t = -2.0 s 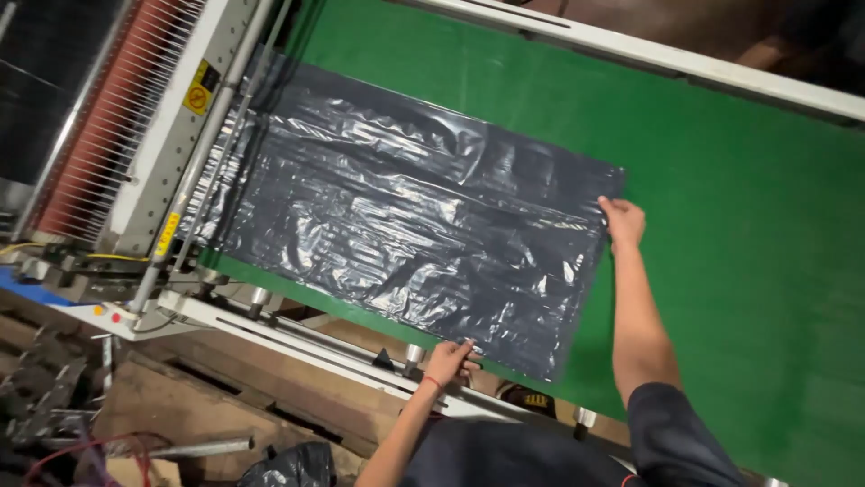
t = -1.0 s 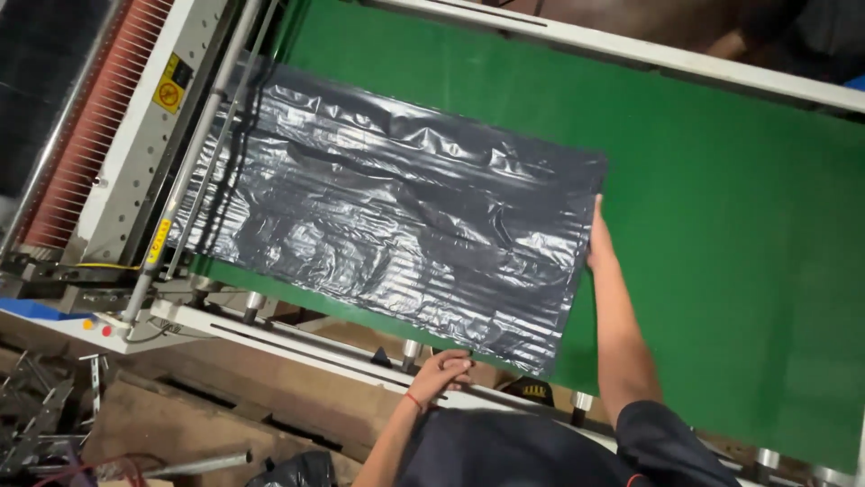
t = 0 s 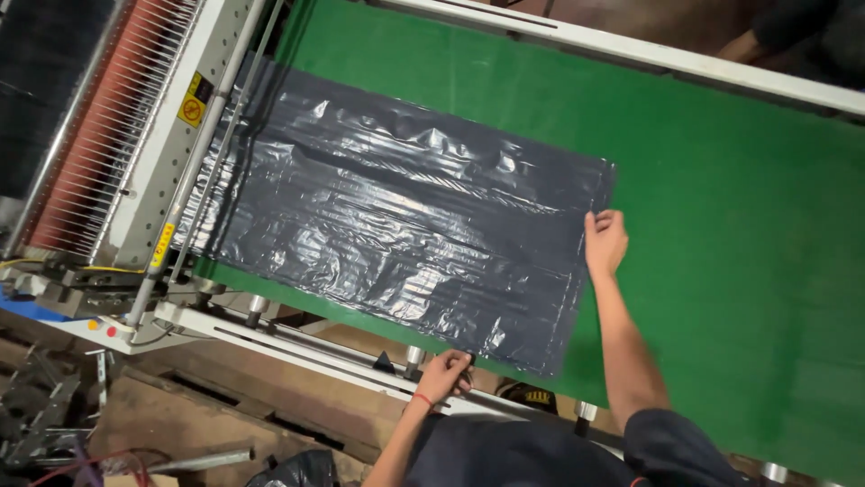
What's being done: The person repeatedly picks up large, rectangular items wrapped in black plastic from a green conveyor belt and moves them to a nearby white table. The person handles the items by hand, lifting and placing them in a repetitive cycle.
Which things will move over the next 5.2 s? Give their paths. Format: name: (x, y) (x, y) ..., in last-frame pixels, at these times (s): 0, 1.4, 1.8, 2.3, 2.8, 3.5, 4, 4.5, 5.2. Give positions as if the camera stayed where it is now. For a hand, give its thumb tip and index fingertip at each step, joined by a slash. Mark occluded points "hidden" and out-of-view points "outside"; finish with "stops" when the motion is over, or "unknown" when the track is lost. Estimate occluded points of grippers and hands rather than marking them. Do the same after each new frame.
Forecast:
left hand: (472, 357)/(471, 362) (467, 379)/(470, 373) (476, 369)/(479, 336) (473, 367)/(474, 337) (470, 379)/(471, 350) (492, 416)/(485, 409) (476, 374)/(470, 342) (474, 371)/(469, 342) (478, 390)/(482, 370)
right hand: (591, 215)/(601, 217) (586, 205)/(581, 209) (593, 193)/(599, 200) (608, 188)/(618, 185) (566, 252)/(573, 245) (625, 214)/(586, 218) (591, 210)/(598, 207) (590, 222)/(600, 222) (578, 251)/(567, 251)

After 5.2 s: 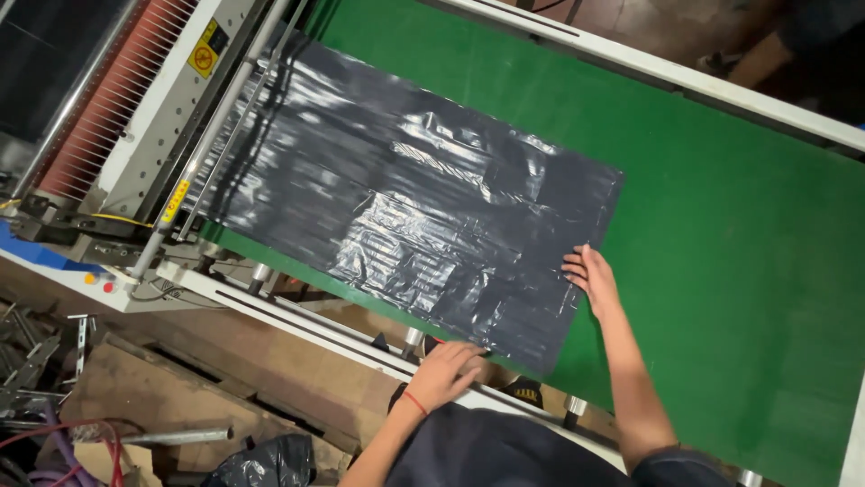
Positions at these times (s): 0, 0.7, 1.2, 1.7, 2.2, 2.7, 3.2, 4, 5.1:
left hand: (479, 370)/(483, 352) (479, 361)/(478, 330) (477, 362)/(477, 338) (473, 369)/(476, 352) (478, 379)/(481, 371) (491, 390)/(485, 377) (497, 372)/(498, 335) (498, 352)/(495, 344) (495, 337)/(490, 306)
right hand: (584, 248)/(573, 248) (594, 214)/(605, 210) (595, 213)/(613, 206) (572, 235)/(586, 225) (575, 245)/(572, 242) (626, 224)/(586, 224) (590, 192)/(598, 198) (608, 185)/(630, 183) (604, 191)/(595, 201)

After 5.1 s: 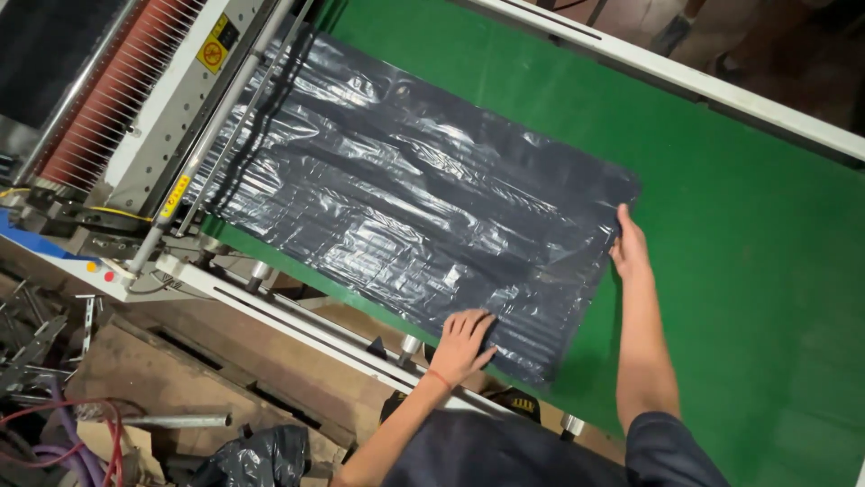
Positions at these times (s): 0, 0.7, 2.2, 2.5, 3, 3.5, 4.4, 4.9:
stack of black plastic bags: (423, 206) (432, 206) (420, 205) (423, 207) (420, 209) (420, 209) (417, 217) (411, 219)
left hand: (497, 348)/(494, 315) (496, 352)/(488, 346) (494, 379)/(489, 344) (497, 380)/(493, 345) (486, 384)/(490, 362) (477, 392)/(476, 368) (491, 385)/(490, 352) (489, 386)/(492, 366)
right hand: (621, 202)/(610, 210) (613, 202)/(632, 200) (600, 213)/(617, 214) (602, 217)/(617, 213) (608, 243)/(627, 239) (613, 279)/(631, 278) (594, 244)/(614, 239) (601, 260)/(625, 254)

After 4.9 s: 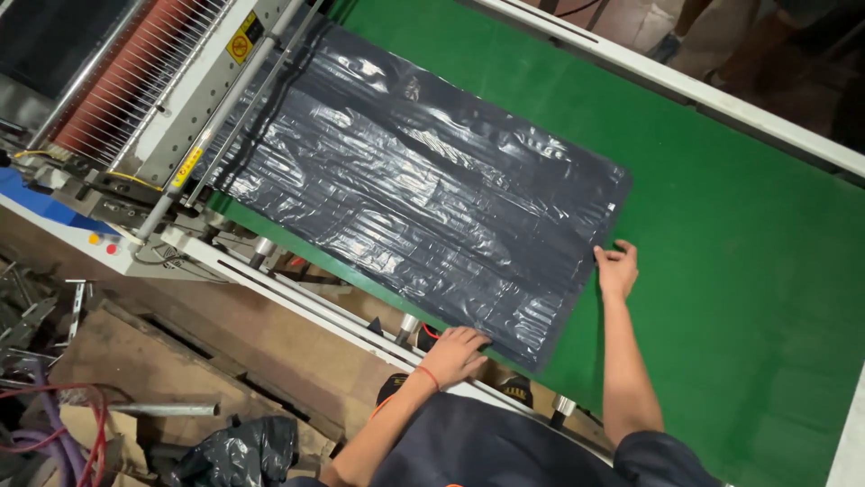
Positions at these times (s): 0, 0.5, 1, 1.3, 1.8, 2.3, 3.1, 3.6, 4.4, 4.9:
stack of black plastic bags: (422, 192) (422, 192) (422, 192) (401, 188) (461, 172) (792, 336) outside outside outside outside
left hand: (487, 360)/(489, 342) (488, 346)/(482, 344) (493, 336)/(485, 343) (474, 321)/(475, 333) (490, 318)/(488, 330) (681, 392)/(666, 398) outside outside (854, 382)/(858, 370) (655, 418)/(645, 406)
right hand: (596, 248)/(618, 242) (581, 327)/(602, 328) (585, 384)/(597, 387) (555, 380)/(559, 380) (579, 355)/(584, 392) outside outside outside outside outside

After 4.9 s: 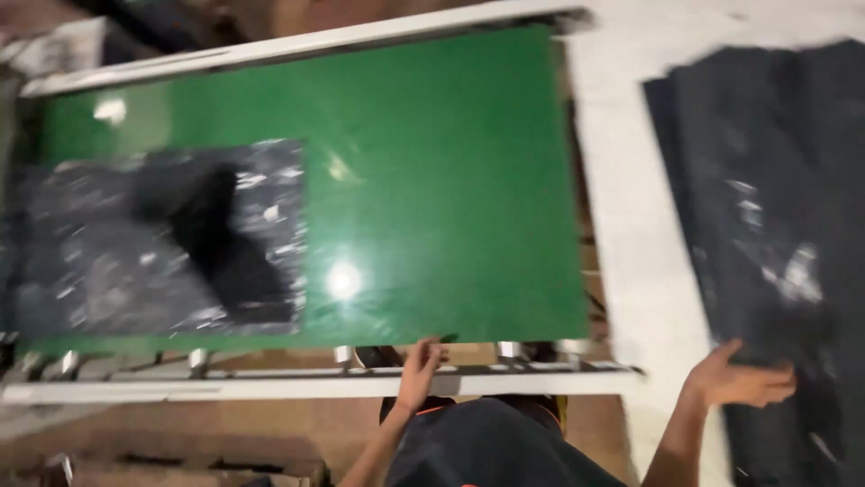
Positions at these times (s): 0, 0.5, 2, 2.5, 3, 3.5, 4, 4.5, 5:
stack of black plastic bags: (162, 241) (162, 241) (56, 236) (108, 246) (107, 238) (131, 241) stops
left hand: (438, 346)/(440, 338) (232, 353)/(218, 331) (198, 333)/(204, 321) (179, 365)/(188, 355) (226, 342)/(223, 321) (228, 347)/(235, 331) (245, 460)/(279, 428) (252, 454)/(275, 429) (204, 370)/(218, 363)
right hand: (733, 339)/(781, 363) (303, 223)/(317, 224) (269, 154)/(276, 148) (275, 152)/(301, 166) (301, 150)/(310, 149) (298, 248)/(305, 246) (256, 399)/(274, 417) (237, 412)/(248, 418) (197, 370)/(211, 349)

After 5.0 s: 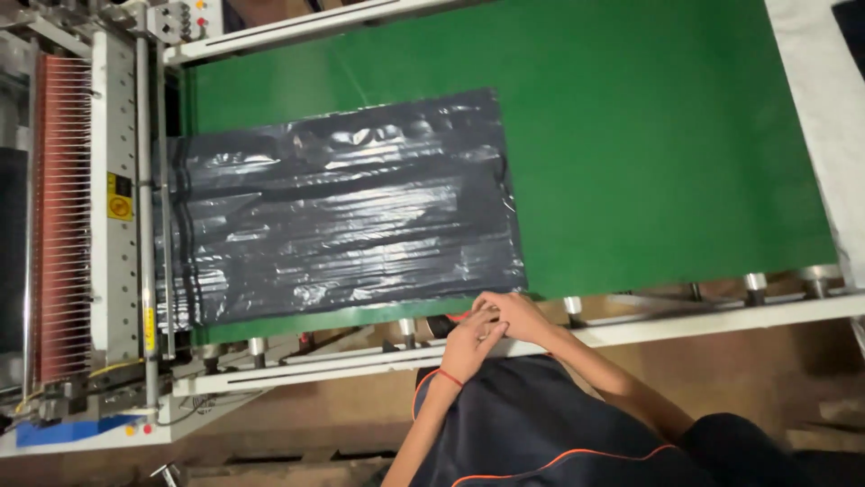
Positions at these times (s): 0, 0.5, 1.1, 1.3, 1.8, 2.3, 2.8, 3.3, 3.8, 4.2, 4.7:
stack of black plastic bags: (345, 210) (345, 210) (346, 200) (348, 197) (349, 200) (345, 194) (342, 187) (333, 199) (333, 199) (342, 209) (346, 210)
left hand: (506, 324)/(506, 318) (475, 306)/(469, 284) (474, 295)/(468, 278) (475, 296)/(469, 278) (504, 320)/(511, 308) (477, 302)/(468, 275) (475, 300)/(467, 276) (508, 315)/(510, 294) (507, 328)/(503, 304) (471, 302)/(452, 271) (456, 305)/(437, 279)
right hand: (478, 329)/(479, 308) (489, 136)/(502, 130) (484, 110)/(492, 110) (488, 109)/(493, 110) (504, 89)/(486, 114) (483, 115)/(499, 106) (490, 110)/(500, 101) (504, 150)/(504, 152) (523, 130)/(501, 151) (502, 123)/(503, 133) (488, 113)/(497, 108)

